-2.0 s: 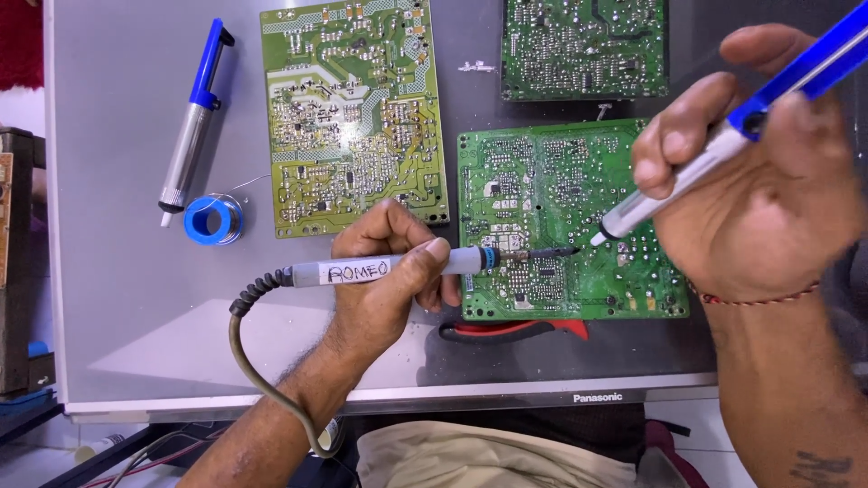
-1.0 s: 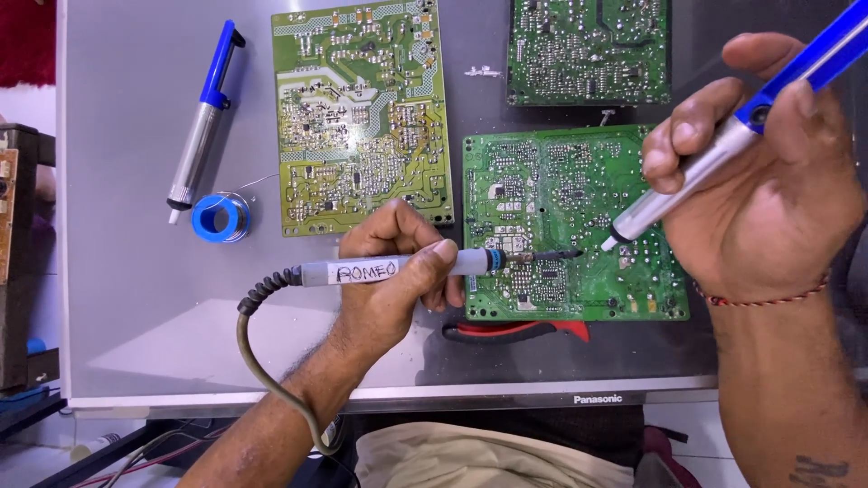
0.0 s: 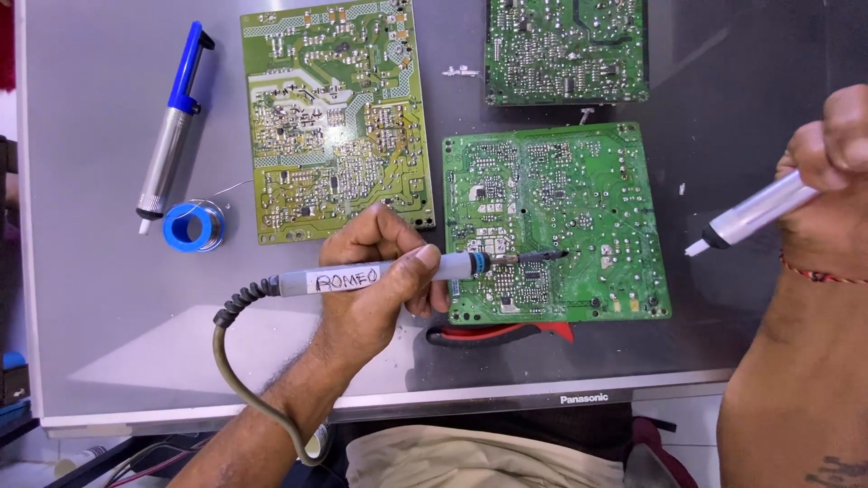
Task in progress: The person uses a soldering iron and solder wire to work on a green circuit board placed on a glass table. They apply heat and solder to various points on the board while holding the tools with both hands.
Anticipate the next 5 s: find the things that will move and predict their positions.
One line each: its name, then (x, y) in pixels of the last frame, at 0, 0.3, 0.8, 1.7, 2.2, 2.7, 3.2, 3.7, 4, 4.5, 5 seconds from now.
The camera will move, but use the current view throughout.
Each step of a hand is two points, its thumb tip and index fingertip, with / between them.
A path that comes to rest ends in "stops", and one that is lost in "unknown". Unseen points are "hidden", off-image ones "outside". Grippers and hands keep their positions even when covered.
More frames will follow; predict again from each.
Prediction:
blue and silver desoldering pump: (814, 179) (803, 143) (804, 135) (718, 160) (723, 155) (724, 155) (716, 156) (719, 155) (716, 156) (720, 154) (725, 155)
right hand: outside outside/(840, 80) (841, 70)/(801, 48) (722, 131)/(696, 94) (732, 122)/(693, 87) (733, 126)/(691, 91) (736, 122)/(689, 87) (738, 119)/(690, 87) (733, 119)/(688, 84) (737, 117)/(690, 83) (746, 119)/(718, 74)

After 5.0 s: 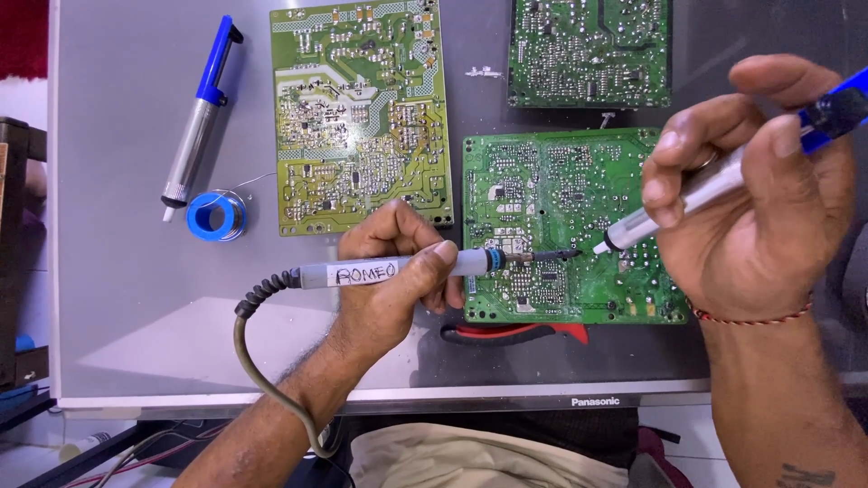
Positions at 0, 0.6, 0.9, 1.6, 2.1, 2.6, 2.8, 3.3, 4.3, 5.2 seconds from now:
blue and silver desoldering pump: (754, 161) (743, 164) (730, 170) (794, 141) (792, 133) (786, 136) (780, 135) (814, 149) outside (813, 130)
right hand: (778, 126)/(749, 81) (746, 144)/(726, 93) (722, 152)/(711, 112) (827, 95)/(795, 65) (813, 93)/(787, 60) (808, 93)/(776, 61) (826, 93)/(774, 57) outside/(850, 63) outside outside/(825, 52)

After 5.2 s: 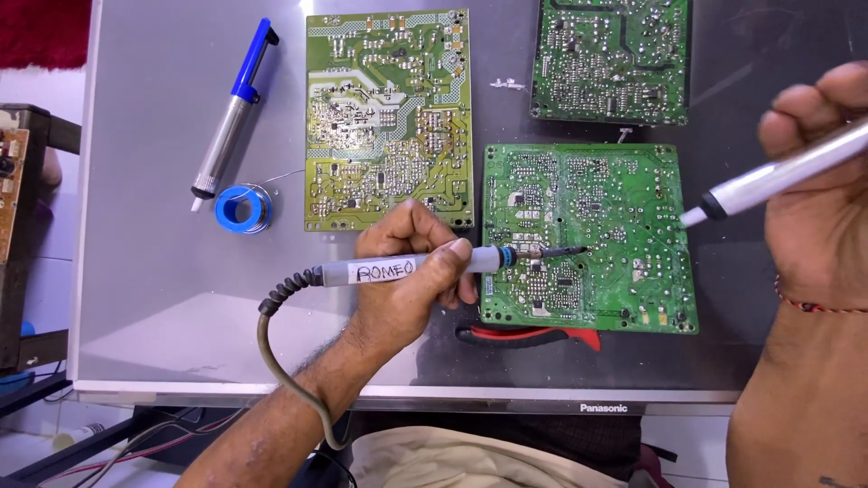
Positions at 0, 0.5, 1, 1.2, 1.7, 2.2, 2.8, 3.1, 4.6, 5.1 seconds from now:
blue and silver desoldering pump: (827, 153) (791, 156) (769, 164) (764, 164) (759, 164) (761, 164) (750, 171) stops
right hand: outside/(840, 80) (844, 120)/(816, 72) (814, 136)/(776, 115) (798, 137)/(766, 114) (792, 136)/(761, 118) (795, 135)/(763, 118) (775, 147)/(753, 128) (772, 149)/(750, 130) (775, 143)/(749, 124) (751, 162)/(738, 138)

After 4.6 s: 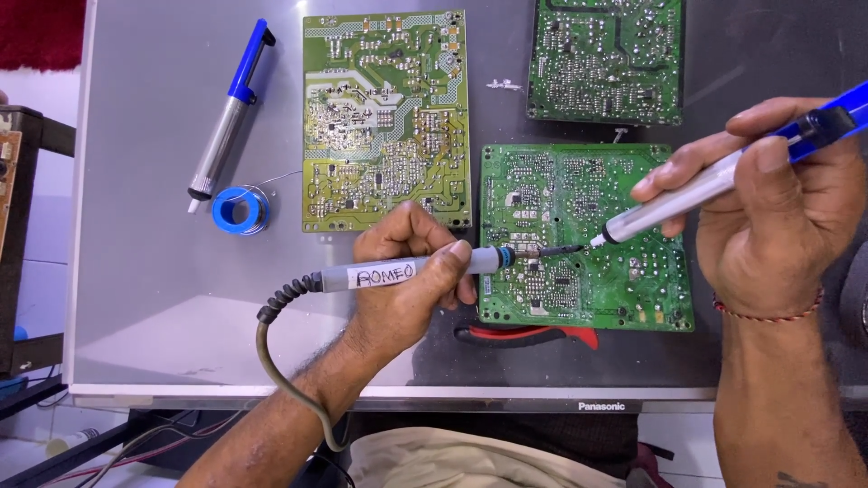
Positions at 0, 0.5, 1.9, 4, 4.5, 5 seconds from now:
blue and silver desoldering pump: (743, 167) (746, 170) (774, 142) hidden hidden (686, 150)
right hand: (766, 143)/(741, 125) (744, 162)/(731, 139) (810, 99)/(781, 84) unknown

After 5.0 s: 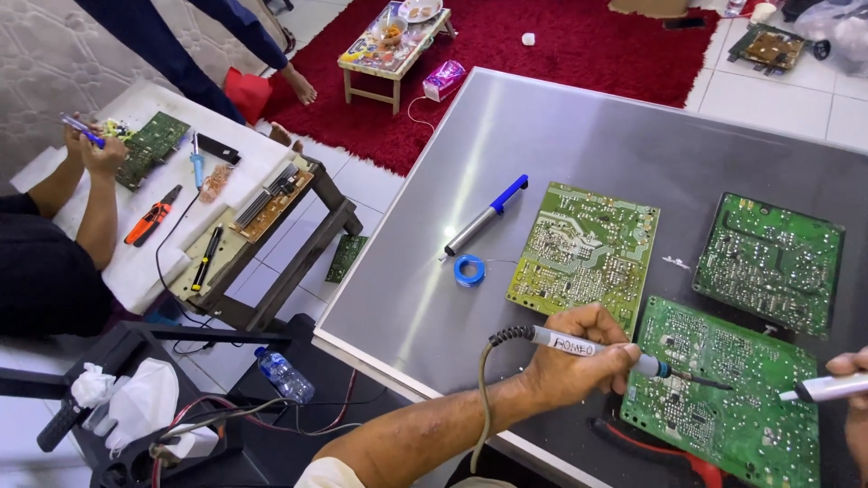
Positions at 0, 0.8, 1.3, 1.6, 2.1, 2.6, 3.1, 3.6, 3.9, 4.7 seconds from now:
grey soldering iron labeled ROMEO: (608, 354) (621, 333) (617, 331) (618, 330) (618, 332) (621, 334) (622, 339) (628, 345) (637, 353) (639, 352)
blue and silver desoldering pump: (841, 386) hidden hidden hidden outside outside outside outside outside outside
left hand: (638, 348)/(623, 353) (654, 327)/(639, 329) (647, 325)/(630, 327) (647, 322)/(631, 324) (646, 329)/(632, 333) (653, 331)/(637, 334) (658, 338)/(638, 338) (663, 341)/(643, 344) (672, 350)/(652, 353) (674, 350)/(652, 354)

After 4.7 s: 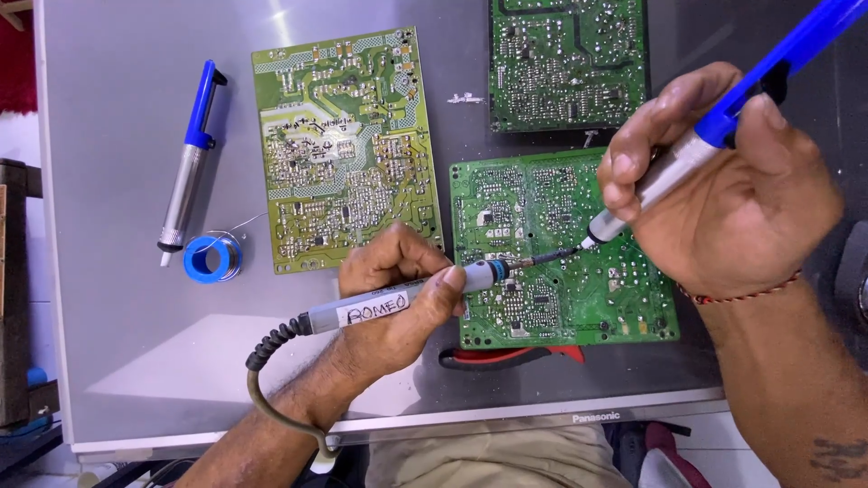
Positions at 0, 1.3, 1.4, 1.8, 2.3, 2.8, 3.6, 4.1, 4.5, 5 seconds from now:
grey soldering iron labeled ROMEO: (422, 293) (425, 293) (424, 291) (430, 308) (435, 312) (422, 305) (426, 307) (427, 309) (430, 327) (459, 377)
blue and silver desoldering pump: (705, 138) (680, 133) (680, 130) (676, 133) (676, 129) stops
left hand: (458, 270)/(444, 279) (463, 268)/(443, 281) (464, 267)/(441, 282) (475, 285)/(451, 294) (483, 309)/(465, 304) (465, 287)/(444, 295) (469, 288)/(446, 297) (471, 291)/(446, 299) (482, 310)/(461, 307) (508, 353)/(485, 356)
right hand: (755, 112)/(664, 119) (714, 106)/(643, 81) (712, 106)/(643, 81) (707, 110)/(637, 86) (709, 105)/(638, 84) (721, 106)/(648, 86) (705, 114)/(647, 85) (712, 111)/(652, 83) (704, 114)/(649, 85) (704, 114)/(646, 83)

